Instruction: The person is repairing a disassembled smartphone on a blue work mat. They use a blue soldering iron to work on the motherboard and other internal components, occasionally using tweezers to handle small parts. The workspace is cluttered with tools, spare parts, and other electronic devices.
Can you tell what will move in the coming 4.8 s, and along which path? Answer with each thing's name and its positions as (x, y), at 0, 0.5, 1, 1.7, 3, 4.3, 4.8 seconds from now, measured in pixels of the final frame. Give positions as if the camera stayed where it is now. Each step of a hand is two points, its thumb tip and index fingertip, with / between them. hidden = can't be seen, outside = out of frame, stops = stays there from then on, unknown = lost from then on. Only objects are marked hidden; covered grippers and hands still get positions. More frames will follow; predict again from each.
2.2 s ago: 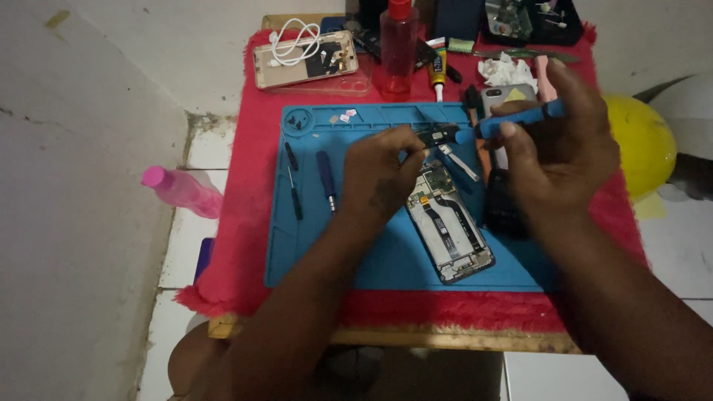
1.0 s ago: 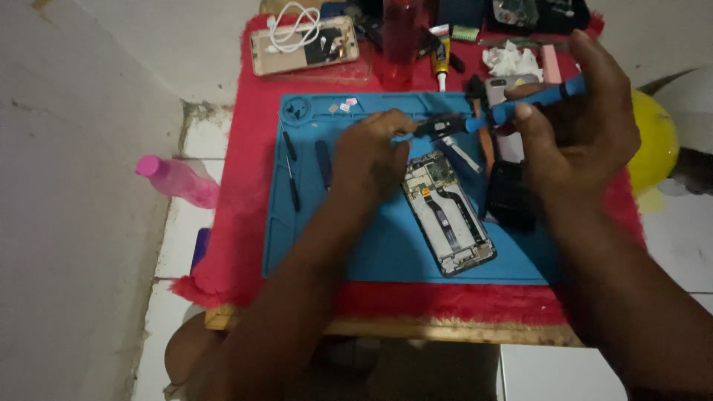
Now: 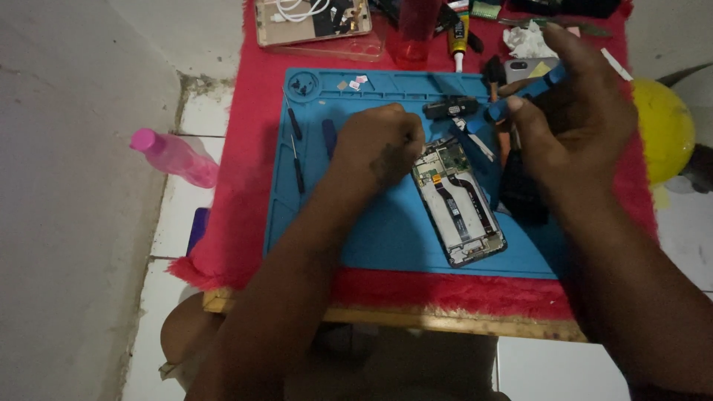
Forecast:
blue precision screwdriver: (508, 106) (495, 114) (486, 116) (482, 118) (467, 121) (465, 122) (447, 129)
right hand: (513, 96)/(546, 38) (501, 104)/(532, 48) (493, 104)/(523, 53) (492, 106)/(518, 57) (474, 113)/(496, 60) (455, 135)/(483, 72) (451, 137)/(447, 98)

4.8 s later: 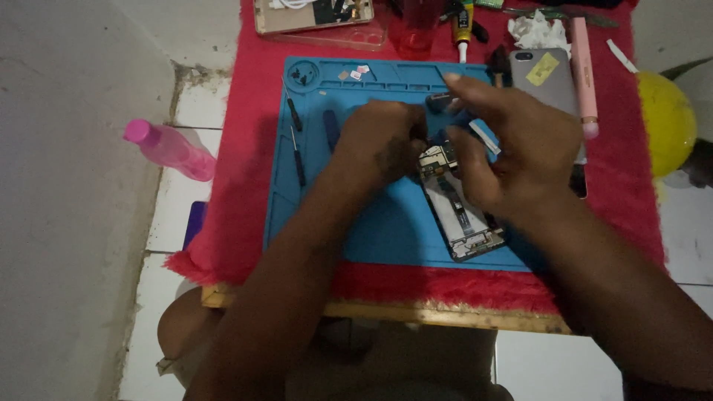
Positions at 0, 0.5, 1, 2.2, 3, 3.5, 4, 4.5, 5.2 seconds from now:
blue precision screwdriver: (455, 120) (448, 123) (443, 120) (439, 128) (423, 131) (444, 123) (440, 128) (439, 121) (438, 123)
right hand: (458, 129)/(456, 88) (460, 123)/(457, 94) (458, 123)/(450, 87) (443, 127)/(438, 104) (437, 150)/(446, 131) (452, 125)/(452, 101) (439, 128)/(443, 99) (444, 122)/(447, 101) (441, 126)/(449, 98)

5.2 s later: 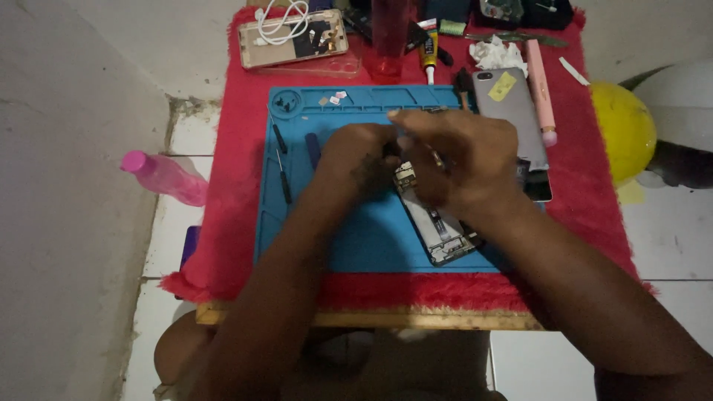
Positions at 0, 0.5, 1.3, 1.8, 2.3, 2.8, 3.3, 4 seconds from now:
blue precision screwdriver: (402, 139) (404, 137) (492, 95) (500, 93) (495, 93) (489, 91) (451, 114) (420, 123)
left hand: (399, 157)/(396, 152) (400, 158)/(397, 148) (395, 156)/(401, 154) (386, 120)/(397, 119) (352, 91)/(366, 80) (373, 105)/(387, 97) (347, 90)/(361, 76) (346, 89)/(364, 75)
right hand: (406, 142)/(408, 117) (402, 143)/(406, 115) (503, 77)/(549, 15) (515, 72)/(529, 32) (510, 73)/(535, 39) (505, 70)/(525, 42) (476, 95)/(484, 72) (444, 110)/(449, 99)

